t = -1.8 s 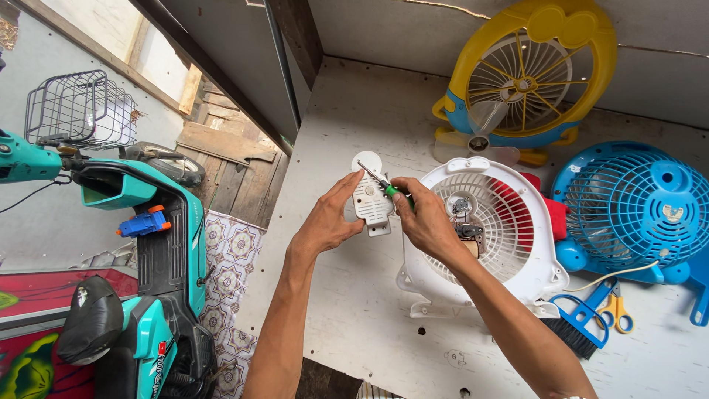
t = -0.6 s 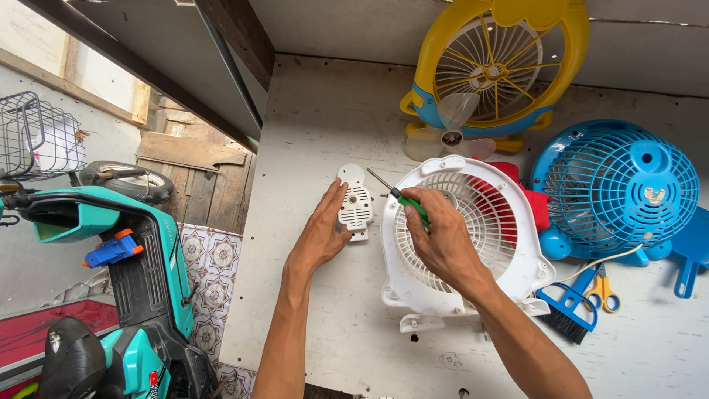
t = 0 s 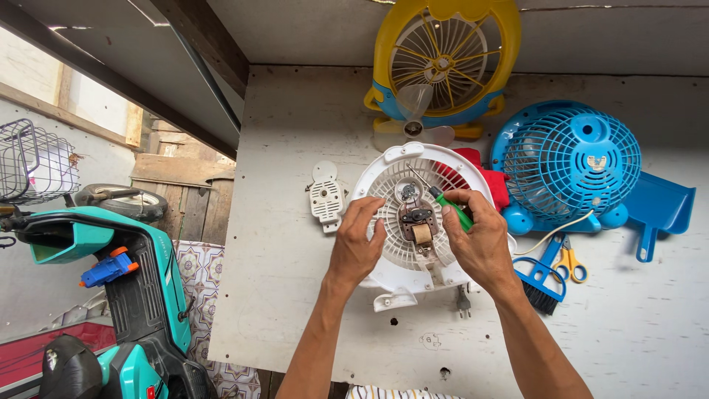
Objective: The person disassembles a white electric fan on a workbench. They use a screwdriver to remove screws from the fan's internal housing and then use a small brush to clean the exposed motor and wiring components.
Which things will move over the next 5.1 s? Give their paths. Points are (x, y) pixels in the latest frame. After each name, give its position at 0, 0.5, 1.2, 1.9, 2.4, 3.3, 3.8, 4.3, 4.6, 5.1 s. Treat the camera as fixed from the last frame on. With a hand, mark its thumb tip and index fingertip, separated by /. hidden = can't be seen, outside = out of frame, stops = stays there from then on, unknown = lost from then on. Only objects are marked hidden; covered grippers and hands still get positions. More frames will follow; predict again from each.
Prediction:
green-handled screwdriver: (440, 197) (461, 217) (459, 215) (441, 201) (440, 200) (444, 202) stops
left hand: (381, 222)/(383, 201) (421, 222)/(418, 208) (419, 222)/(417, 205) (412, 221)/(417, 208) (407, 221)/(417, 207) (422, 217)/(415, 215) (423, 217)/(413, 218) (419, 217)/(419, 212) (422, 219)/(419, 211) (417, 229)/(417, 198)
right hand: (445, 208)/(447, 197) (464, 224)/(470, 216) (456, 220)/(463, 207) (428, 200)/(441, 192) (427, 196)/(439, 188) (432, 202)/(449, 200) (432, 204)/(448, 202) (433, 205)/(447, 198) (432, 203)/(445, 192) (425, 197)/(445, 195)

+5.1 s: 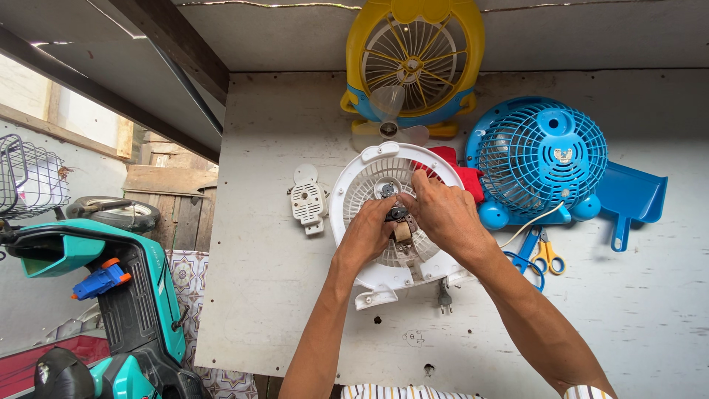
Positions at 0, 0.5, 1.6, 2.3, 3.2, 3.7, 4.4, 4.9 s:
green-handled screwdriver: (420, 201) (423, 201) (435, 203) (433, 207) (441, 207) (437, 212) (439, 206) (440, 203)
small fan motor with wires: (400, 224) (400, 222) (401, 219) (402, 220) (407, 239) (410, 246) (409, 248) (405, 243)
left hand: (396, 228)/(396, 197) (399, 247)/(396, 192) (392, 224)/(400, 190) (392, 215)/(399, 193) (404, 251)/(404, 212) (408, 266)/(413, 230) (402, 244)/(409, 236) (389, 222)/(389, 216)
right hand: (400, 196)/(420, 193) (410, 196)/(424, 191) (437, 204)/(442, 199) (431, 209)/(442, 198) (448, 199)/(452, 193) (439, 204)/(442, 199) (443, 200)/(448, 195) (450, 198)/(457, 189)

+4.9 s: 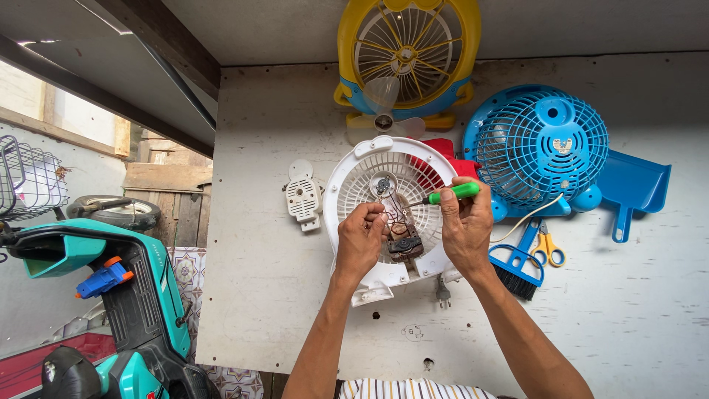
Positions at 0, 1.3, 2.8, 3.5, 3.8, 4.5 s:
green-handled screwdriver: (436, 197) (493, 208) (467, 233) (467, 233) hidden hidden
white fan housing with grille: (393, 213) (404, 206) (381, 205) (381, 205) (381, 205) (389, 207)
small blue hand brush: (516, 265) (516, 265) (496, 256) (511, 231) (441, 209) (404, 209)
left hand: (384, 218)/(384, 212) (451, 207)/(443, 184) (530, 244)/(534, 232) (456, 216)/(459, 199) (395, 225)/(385, 204) (406, 253)/(374, 213)
right hand: (445, 193)/(452, 184) (498, 212)/(505, 209) (526, 264)/(554, 257) (564, 231)/(562, 228) (477, 205)/(473, 202) (407, 203)/(406, 201)

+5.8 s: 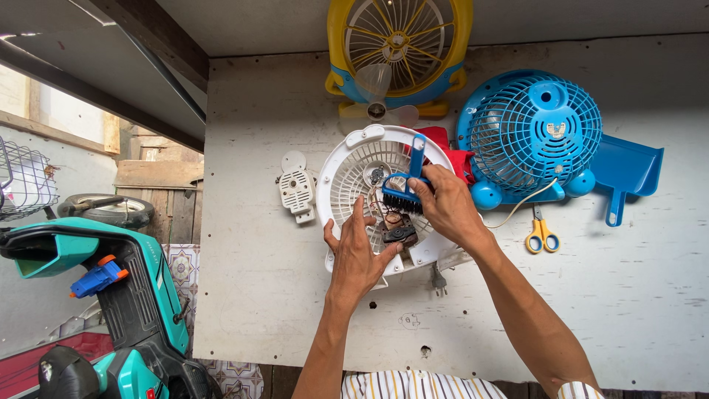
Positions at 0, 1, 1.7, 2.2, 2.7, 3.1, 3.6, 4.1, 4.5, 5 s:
white fan housing with grille: (387, 201) (387, 202) (389, 201) (388, 202) (388, 202) (387, 202) (391, 204) (399, 207) (403, 209) (405, 208)
small blue hand brush: (409, 185) (395, 201) (410, 181) (411, 170) (403, 182) (403, 186) (403, 190) (413, 193) (415, 191) (407, 185)
left hand: (402, 250)/(358, 199) (372, 247)/(361, 199) (388, 238)/(369, 198) (408, 244)/(374, 200) (398, 234)/(374, 201) (356, 200)/(348, 177) (332, 197)/(320, 162) (338, 197)/(326, 163) stops
right hand: (410, 180)/(415, 178) (396, 194)/(399, 194) (411, 180)/(417, 179) (412, 173)/(422, 172) (404, 185)/(417, 174) (405, 194)/(417, 191) (405, 196)/(418, 192) (417, 204)/(429, 200) (417, 200)/(431, 196) (410, 192)/(420, 187)

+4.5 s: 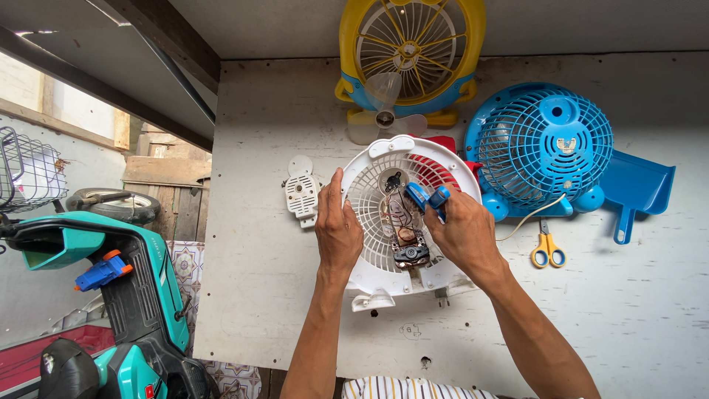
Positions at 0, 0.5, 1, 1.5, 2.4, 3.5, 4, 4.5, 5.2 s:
white fan housing with grille: (411, 216) (412, 216) (413, 217) (413, 216) (413, 216) (401, 211) stops
small blue hand brush: (424, 199) (416, 192) (422, 183) (402, 203) (409, 198) (416, 195) stops
left hand: (348, 204)/(338, 170) (350, 203)/(342, 170) (350, 205)/(341, 170) (352, 204)/(342, 169) (350, 203)/(342, 168) (343, 200)/(334, 165) (350, 197)/(337, 170) (413, 261)/(401, 228) (404, 241)/(396, 224)
right hand: (426, 208)/(440, 205) (419, 200)/(429, 195) (422, 188)/(433, 186) (407, 214)/(413, 208) (411, 204)/(413, 191) (420, 200)/(428, 190) (424, 196)/(430, 189) (419, 202)/(422, 198) (422, 195)/(426, 193)

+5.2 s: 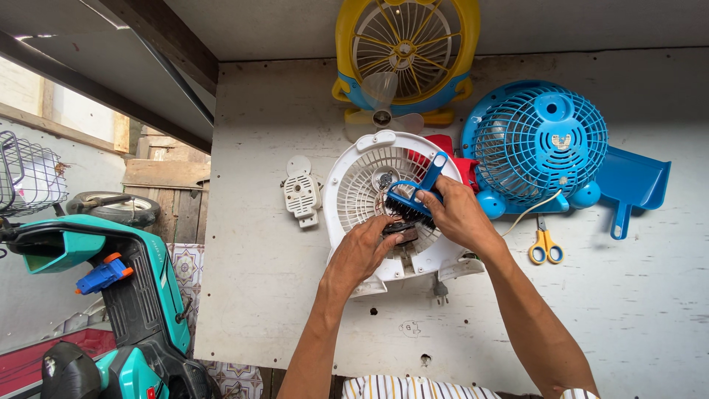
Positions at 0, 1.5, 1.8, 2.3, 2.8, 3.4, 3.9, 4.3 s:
small fan motor with wires: (400, 231) (395, 215) stops
small blue hand brush: (415, 195) (422, 182) stops
left hand: (401, 238)/(393, 221) (382, 212)/(382, 192) (390, 211)/(388, 193) (392, 209)/(389, 192) (390, 225)/(384, 190) (400, 238)/(389, 195) (397, 243)/(390, 192) (395, 241)/(381, 190)
right hand: (418, 192)/(423, 191) (428, 179)/(433, 184) (424, 184)/(429, 190) stops

